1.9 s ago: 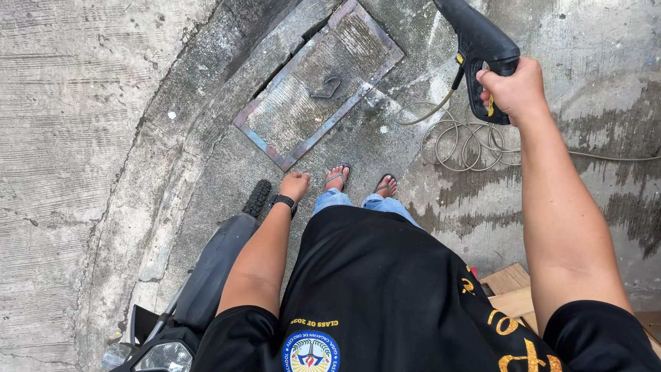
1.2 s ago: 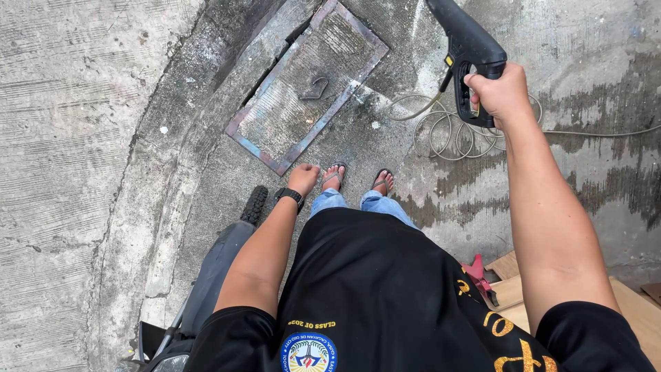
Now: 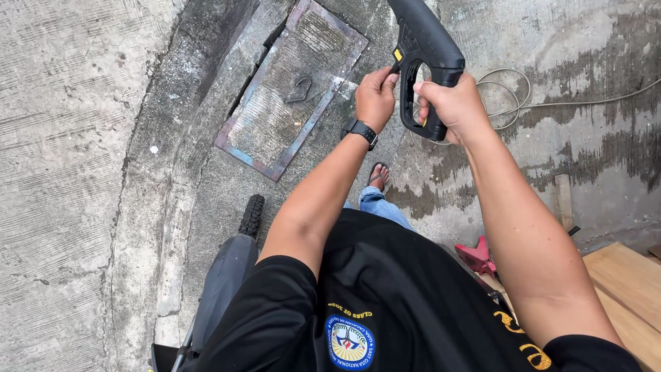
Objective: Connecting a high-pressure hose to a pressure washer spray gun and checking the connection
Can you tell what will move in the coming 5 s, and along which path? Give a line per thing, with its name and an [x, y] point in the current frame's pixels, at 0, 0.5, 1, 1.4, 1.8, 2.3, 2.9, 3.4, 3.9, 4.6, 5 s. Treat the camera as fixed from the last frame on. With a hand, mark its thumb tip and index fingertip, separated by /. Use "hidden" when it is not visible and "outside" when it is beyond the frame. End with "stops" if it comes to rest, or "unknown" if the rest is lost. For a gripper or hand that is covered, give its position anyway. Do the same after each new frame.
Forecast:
black and yellow spray gun: [423, 43] [407, 57] [415, 45] [418, 52] [412, 50] [402, 44] [372, 44] [349, 48] [360, 44] [363, 45] [370, 49]
thin grey high-pressure hose: [480, 106] [487, 103] [488, 108] [487, 109] [487, 106] [481, 107] [464, 103] stops
left hand: [395, 74]/[397, 69] [395, 96]/[400, 99] [391, 77]/[389, 66] [395, 85]/[402, 80] [394, 86]/[398, 78] [377, 74]/[385, 76] [354, 15]/[363, 22] [352, 22]/[359, 45] [365, 21]/[370, 40] [368, 23]/[372, 42] [374, 31]/[385, 41]
right hand: [416, 87]/[420, 100] [412, 106]/[418, 116] [408, 92]/[413, 100] [416, 100]/[421, 105] [411, 102]/[416, 109] [400, 93]/[404, 85] [380, 83]/[383, 73] [373, 93]/[372, 84] [384, 89]/[383, 86] [384, 89]/[388, 88] [397, 95]/[403, 92]

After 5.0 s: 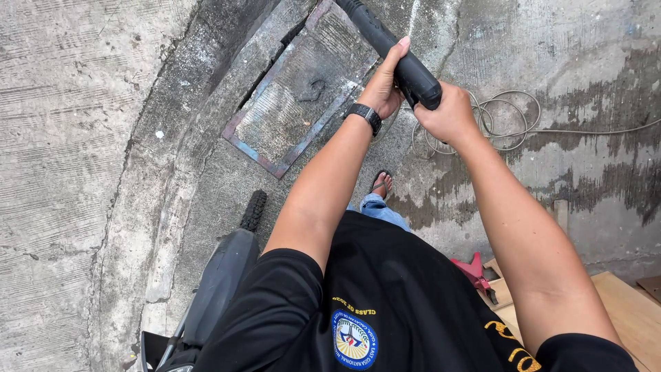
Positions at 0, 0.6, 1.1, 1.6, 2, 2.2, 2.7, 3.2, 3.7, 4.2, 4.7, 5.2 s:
black and yellow spray gun: [398, 58] [392, 76] [391, 79] [450, 57] [452, 54] [443, 56] [443, 50] [449, 41] [429, 37] [411, 40] [402, 38] [435, 82]
thin grey high-pressure hose: [491, 121] [491, 121] [491, 121] [516, 117] [517, 114] [515, 116] [516, 117] [513, 116] [507, 117] [472, 132] [467, 136] [500, 142]
left hand: [405, 41]/[412, 51] [392, 34]/[389, 40] [391, 43]/[382, 50] [414, 64]/[428, 71] [417, 47]/[423, 83] [419, 43]/[412, 84] [416, 44]/[419, 73] [415, 64]/[411, 80] [396, 54]/[392, 74] [408, 71]/[399, 88] [402, 63]/[402, 56] [433, 102]/[430, 96]
right hand: [418, 106]/[424, 104] [425, 132]/[429, 130] [416, 133]/[423, 132] [445, 97]/[452, 99] [443, 94]/[454, 96] [434, 102]/[446, 102] [432, 100]/[446, 98] [434, 91]/[448, 89] [414, 90]/[426, 88] [420, 92]/[432, 90] [418, 82]/[421, 85] [465, 112]/[472, 115]

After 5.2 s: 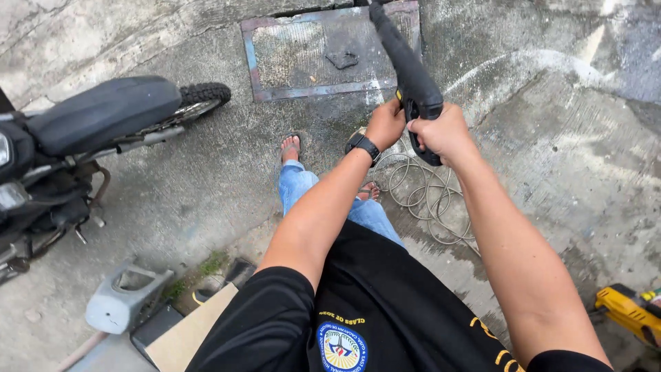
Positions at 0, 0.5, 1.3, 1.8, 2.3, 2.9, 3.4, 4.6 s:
black and yellow spray gun: [411, 74] [375, 148] [324, 192] [333, 188] [407, 161] [577, 156] [509, 135] [515, 132]
thin grey high-pressure hose: [426, 194] [414, 226] [414, 226] [414, 226] [435, 217] [465, 207] stops
left hand: [403, 110]/[406, 106] [359, 163]/[352, 148] [292, 274]/[292, 270] [339, 200]/[333, 192] [396, 186]/[389, 176] [458, 185]/[454, 178] [505, 122]/[487, 129] [505, 114]/[507, 125]
right hand: [413, 124]/[415, 129] [395, 179]/[401, 185] [366, 210]/[368, 203] [367, 209]/[365, 201] [424, 190]/[426, 185] [550, 167]/[545, 169] [483, 162]/[488, 162] [473, 201]/[515, 183]

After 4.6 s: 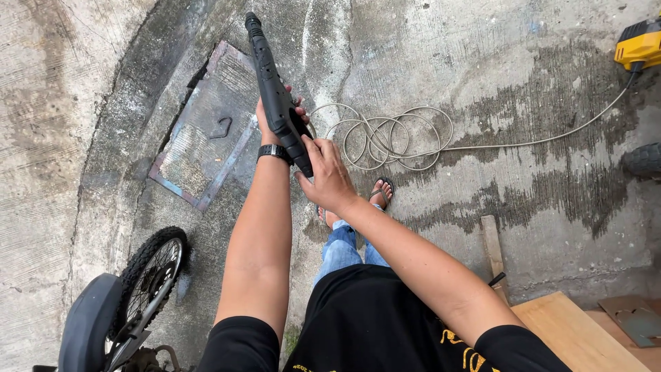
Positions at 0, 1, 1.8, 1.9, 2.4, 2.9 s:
black and yellow spray gun: [277, 98] [262, 114] [356, 106] [362, 107] [428, 79] [404, 94]
thin grey high-pressure hose: [387, 137] [387, 137] [418, 140] [420, 140] [378, 132] [372, 113]
left hand: [270, 89]/[288, 88] [258, 97]/[284, 87] [348, 124]/[344, 106] [352, 129]/[349, 111] [312, 116]/[308, 131] [359, 146]/[357, 146]
right hand: [298, 175]/[303, 135] [315, 150]/[294, 116] [380, 150]/[388, 145] [387, 148]/[394, 146] [433, 111]/[433, 113] [411, 112]/[412, 115]

